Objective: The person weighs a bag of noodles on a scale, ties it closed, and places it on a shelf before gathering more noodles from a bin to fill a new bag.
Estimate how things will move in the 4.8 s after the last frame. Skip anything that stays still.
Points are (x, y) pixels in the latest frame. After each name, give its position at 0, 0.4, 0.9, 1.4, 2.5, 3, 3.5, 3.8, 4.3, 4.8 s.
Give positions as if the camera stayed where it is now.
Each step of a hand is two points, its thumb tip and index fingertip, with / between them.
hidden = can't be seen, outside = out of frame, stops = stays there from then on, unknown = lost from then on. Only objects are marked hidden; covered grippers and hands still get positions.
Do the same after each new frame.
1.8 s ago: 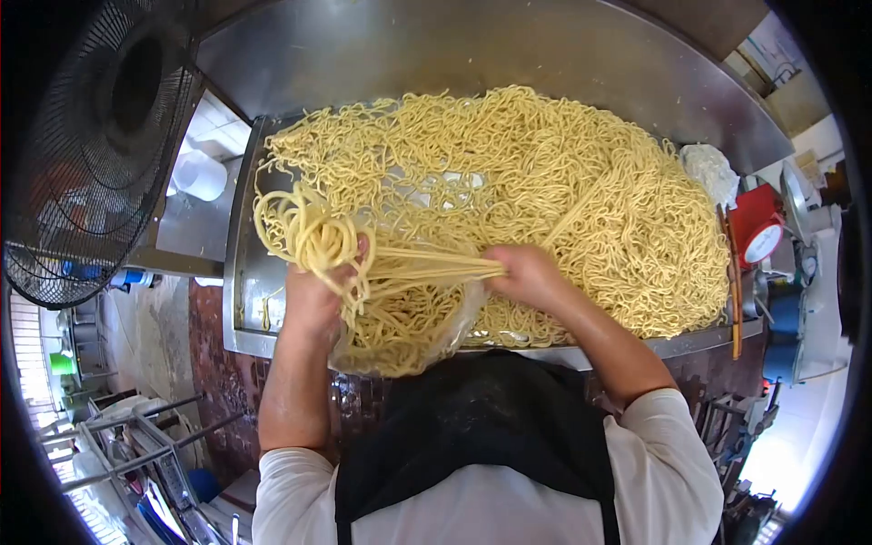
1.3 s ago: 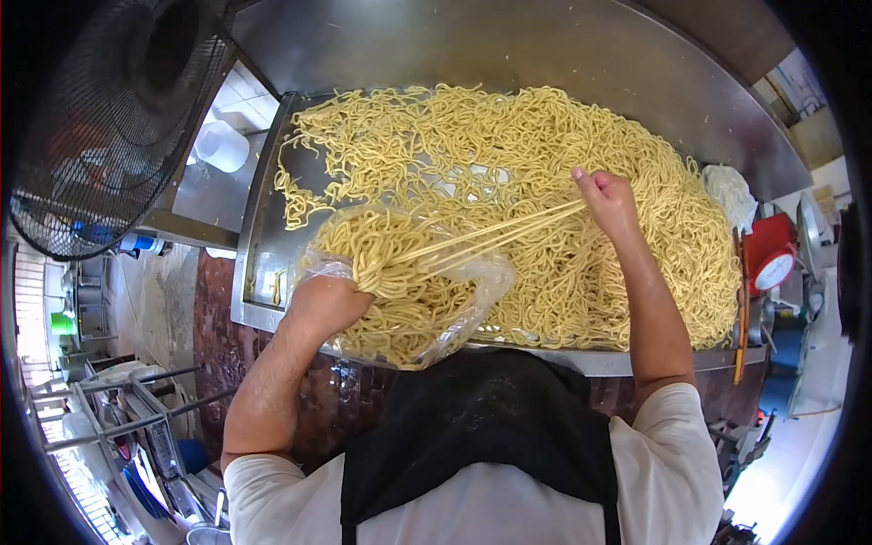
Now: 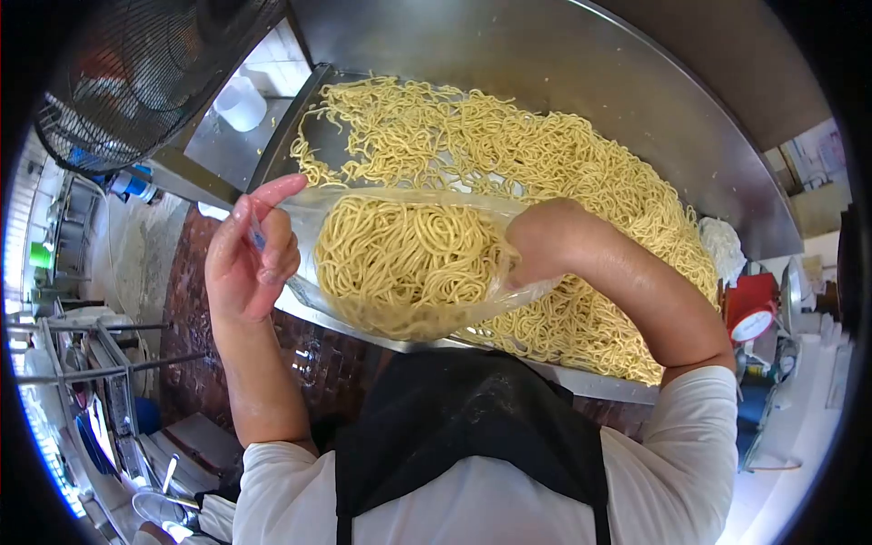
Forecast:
clear plastic bag of yellow noodles: (413, 262) (419, 272) (429, 266) (442, 271) (774, 339) (809, 292) (803, 307) (801, 298) stops
large pile of yellow noodles: (545, 191) (545, 191) (545, 191) (545, 191) (545, 191) (545, 191) (545, 191) (545, 191) (614, 266) (530, 224)
left hand: (240, 198)/(299, 180) (309, 227)/(359, 204) (408, 303)/(404, 226) (425, 314)/(430, 314) unknown
right hand: (516, 266)/(527, 254) (481, 259)/(480, 259) (516, 302)/(529, 280) (630, 367)/(628, 357) (783, 383)/(774, 360) (817, 348)/(812, 332) (798, 379)/(796, 362) (775, 374)/(770, 362) (685, 358)/(691, 334) (558, 203)/(558, 195)

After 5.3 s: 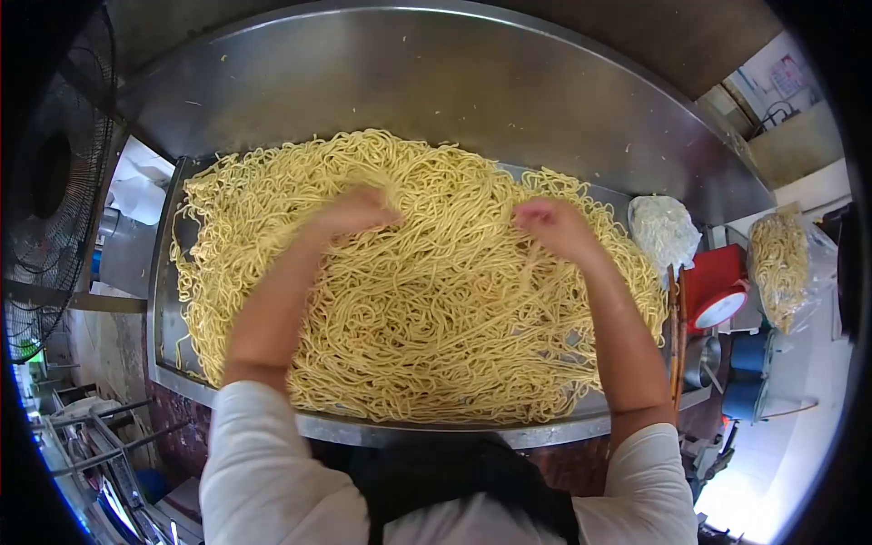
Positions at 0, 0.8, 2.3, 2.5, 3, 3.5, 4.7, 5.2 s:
large pile of yellow noodles: (416, 279) (388, 274) (517, 314) (474, 286) (417, 289) (415, 280) (454, 256) (454, 256)
left hand: (397, 225)/(379, 211) (402, 317)/(402, 274) (681, 208)/(688, 194) (500, 237)/(480, 201) (416, 254)/(403, 253) (415, 339)/(406, 305) (398, 333)/(387, 298) (623, 368)/(615, 338)
right hand: (517, 226)/(516, 210) (473, 295)/(475, 269) (635, 344)/(636, 311) (635, 320)/(629, 302) (568, 259)/(569, 251) (522, 386)/(515, 349) (589, 397)/(596, 377) (698, 399)/(695, 382)

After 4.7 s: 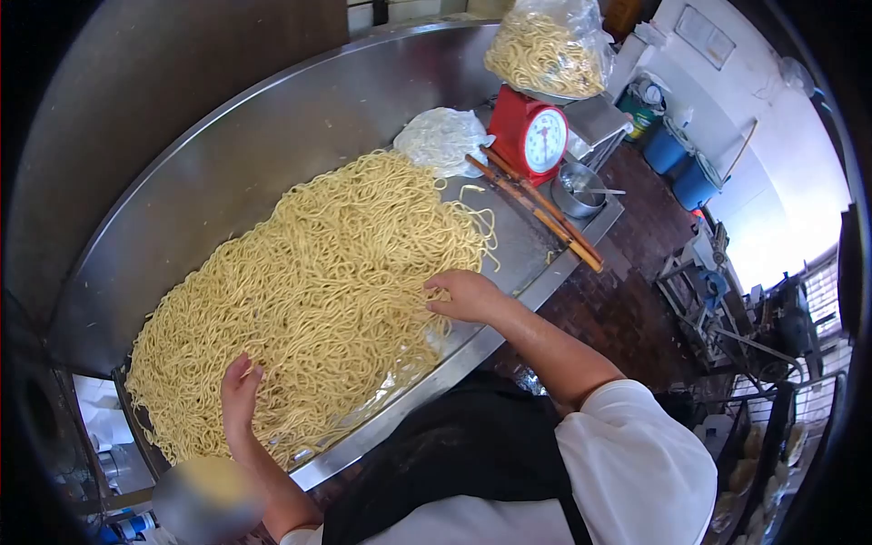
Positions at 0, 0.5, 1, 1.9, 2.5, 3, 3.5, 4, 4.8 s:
large pile of yellow noodles: (313, 307) (313, 307) (317, 309) (337, 302) stops
handful of yellow noodles: hidden hidden hidden (504, 89) (340, 79) (195, 109) (370, 124) (461, 183) (503, 125)
left hand: (259, 369)/(246, 354) (437, 261)/(413, 248) (475, 274)/(457, 263) (509, 37)/(501, 47) unknown
right hand: (431, 306)/(430, 287) (555, 216)/(540, 208) (590, 169)/(577, 166) (486, 119)/(468, 111) unknown

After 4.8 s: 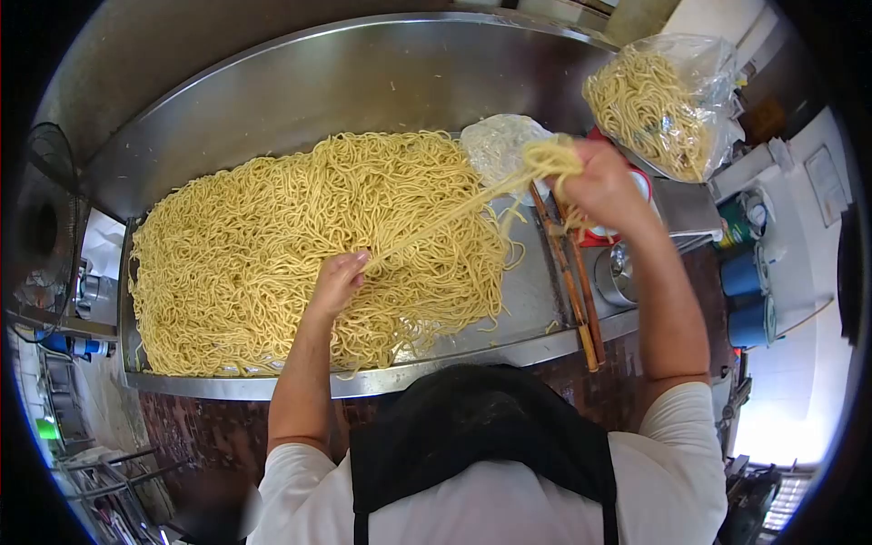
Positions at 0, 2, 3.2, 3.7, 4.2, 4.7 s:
clear plastic bag of yellow noodles: (659, 106) (670, 115) hidden hidden (722, 138) (646, 115)
handful of yellow noodles: (548, 166) (733, 23) hidden hidden hidden hidden
left hand: (363, 250)/(365, 272) (677, 17)/(678, 28) unknown

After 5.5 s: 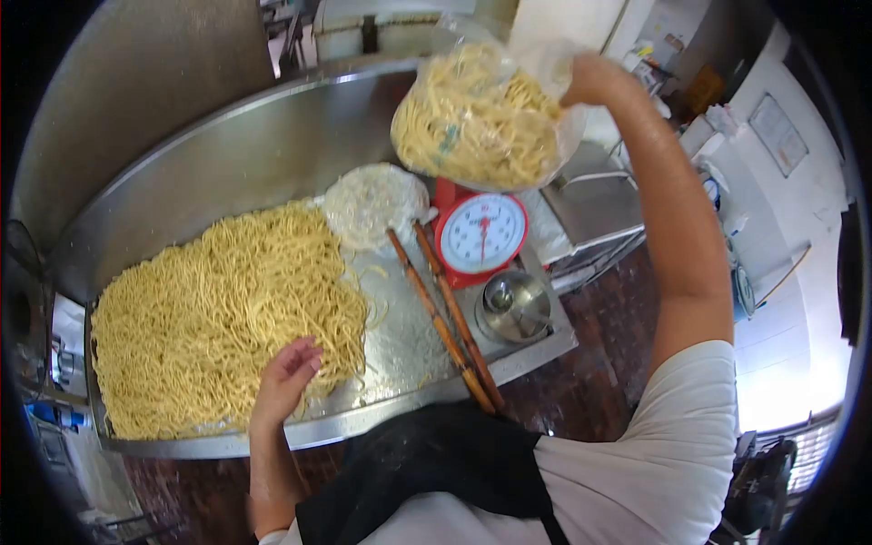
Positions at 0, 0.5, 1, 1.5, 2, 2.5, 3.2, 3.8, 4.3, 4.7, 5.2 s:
clear plastic bag of yellow noodles: (484, 120) (487, 112) (487, 117) (490, 101) (265, 384) (245, 396) (281, 389) (288, 381) (291, 384) (297, 378) (313, 373)
left hand: (316, 363)/(312, 340) (321, 368)/(318, 344) (298, 423)/(289, 399) (280, 424)/(280, 397) (291, 413)/(252, 358) (293, 376)/(274, 339) (292, 342)/(302, 338) (303, 368)/(301, 345) (308, 396)/(300, 384) (293, 440)/(275, 439) (278, 457)/(268, 456)
right hand: (567, 102)/(574, 81) (515, 58)/(533, 69) (546, 2)/(545, 14) unknown

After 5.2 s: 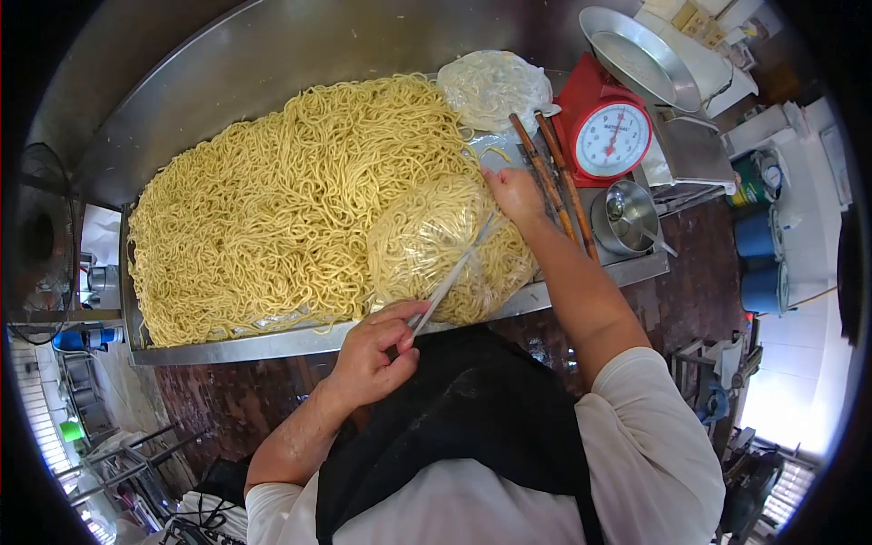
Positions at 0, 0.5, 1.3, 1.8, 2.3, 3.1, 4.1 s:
left hand: (414, 352)/(400, 351) (444, 278)/(439, 231) (500, 195)/(498, 208) (497, 199)/(492, 214) (481, 211)/(491, 207) (479, 205)/(482, 186) (492, 217)/(498, 199)
right hand: (484, 171)/(501, 190) (490, 179)/(500, 191) (491, 181)/(498, 190) (525, 197)/(523, 184) (509, 207)/(502, 198) (499, 200)/(491, 192) (507, 205)/(508, 197)

